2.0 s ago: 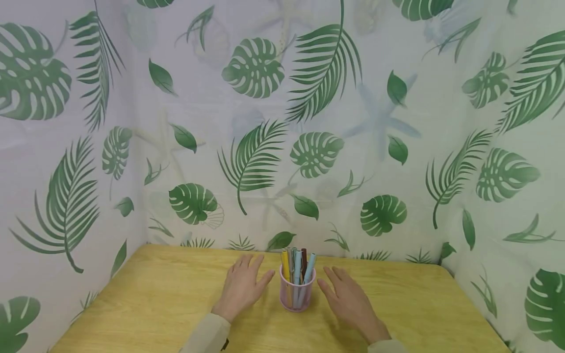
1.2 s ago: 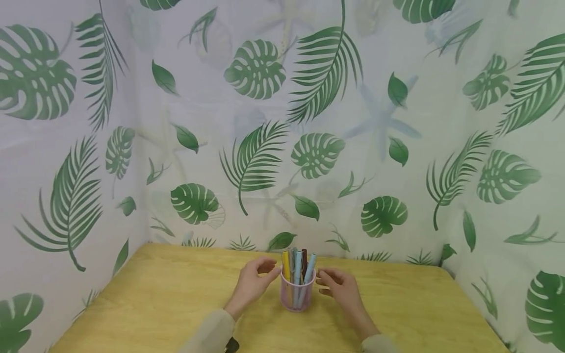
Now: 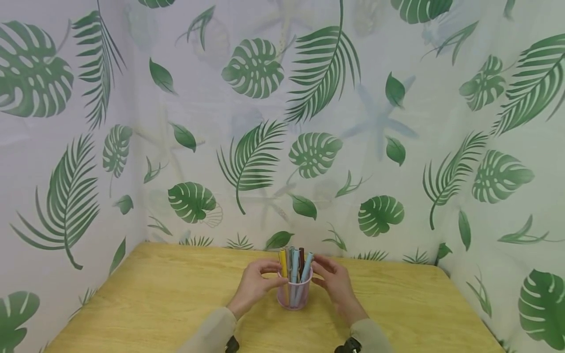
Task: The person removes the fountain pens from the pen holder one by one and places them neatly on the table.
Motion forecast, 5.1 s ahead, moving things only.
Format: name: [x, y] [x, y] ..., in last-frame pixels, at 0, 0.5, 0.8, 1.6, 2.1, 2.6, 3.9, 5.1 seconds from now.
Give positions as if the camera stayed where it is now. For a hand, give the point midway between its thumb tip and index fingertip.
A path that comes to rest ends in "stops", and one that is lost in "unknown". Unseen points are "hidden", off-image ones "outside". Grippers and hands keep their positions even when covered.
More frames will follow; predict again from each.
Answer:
light blue fountain pen: [304, 277] [304, 277] [304, 277] [305, 276] [307, 272] [310, 263] [324, 254] [334, 282]
right hand: [319, 251] [317, 250] [317, 250] [318, 249] [320, 244] [325, 236] [340, 224] [342, 249]

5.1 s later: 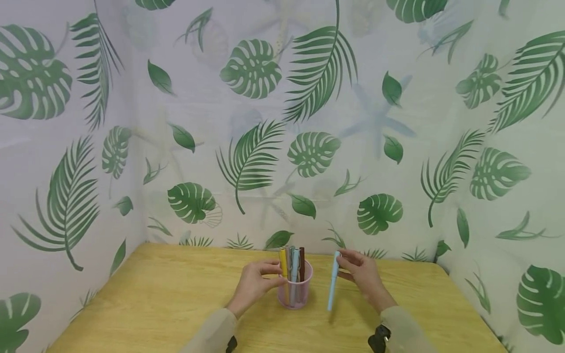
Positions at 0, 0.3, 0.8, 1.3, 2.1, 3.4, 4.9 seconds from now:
light blue fountain pen: [334, 280] [333, 286] [330, 293] [327, 300] [327, 304] stops
right hand: [341, 247] [340, 252] [334, 258] [330, 266] [329, 272] [330, 268] [319, 248]

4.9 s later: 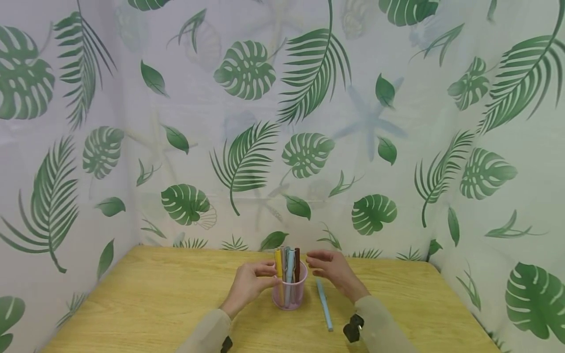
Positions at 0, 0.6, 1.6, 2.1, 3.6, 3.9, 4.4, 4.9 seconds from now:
dark red fountain pen: [297, 276] [297, 276] [298, 278] [299, 277] [300, 273] [301, 269] [304, 266] [304, 264]
right hand: [314, 250] [310, 247] [306, 248] [308, 250] [309, 245] [311, 240] [312, 237] [314, 235]

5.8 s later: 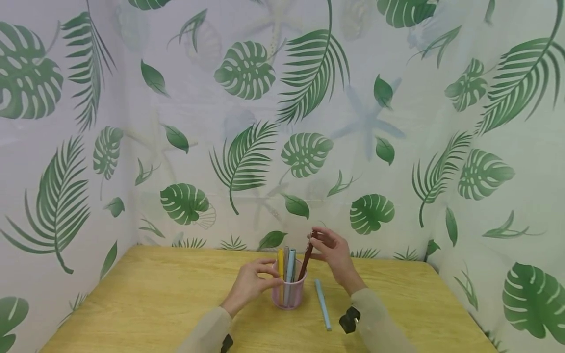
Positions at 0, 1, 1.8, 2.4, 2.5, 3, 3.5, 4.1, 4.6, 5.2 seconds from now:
dark red fountain pen: [306, 259] [312, 253] [322, 272] [330, 279] [332, 279] [336, 288] [338, 297] [339, 303] stops
right hand: [317, 230] [326, 223] [328, 236] [332, 243] [334, 244] [337, 252] [338, 260] [338, 268] [337, 272] [336, 273]

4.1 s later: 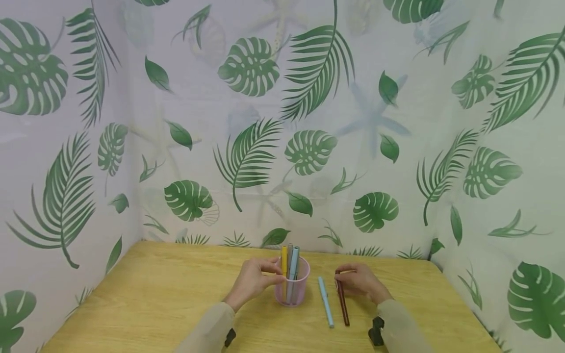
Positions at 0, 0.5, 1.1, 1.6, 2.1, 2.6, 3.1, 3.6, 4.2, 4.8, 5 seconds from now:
right hand: [341, 266] [340, 269] [339, 271] [339, 268] [340, 260] [333, 256] [321, 257] [315, 249] [310, 245] [306, 243] [304, 243]

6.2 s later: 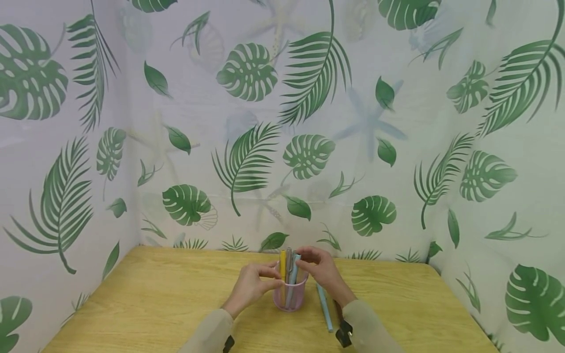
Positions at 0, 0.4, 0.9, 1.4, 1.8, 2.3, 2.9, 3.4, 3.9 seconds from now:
light blue fountain pen: [292, 279] [293, 279] [296, 275] [298, 270] [300, 265] [304, 260] [310, 254] [315, 253] [322, 261]
right hand: [304, 250] [304, 249] [310, 244] [313, 240] [314, 235] [319, 231] [324, 226] [329, 224] [332, 229]

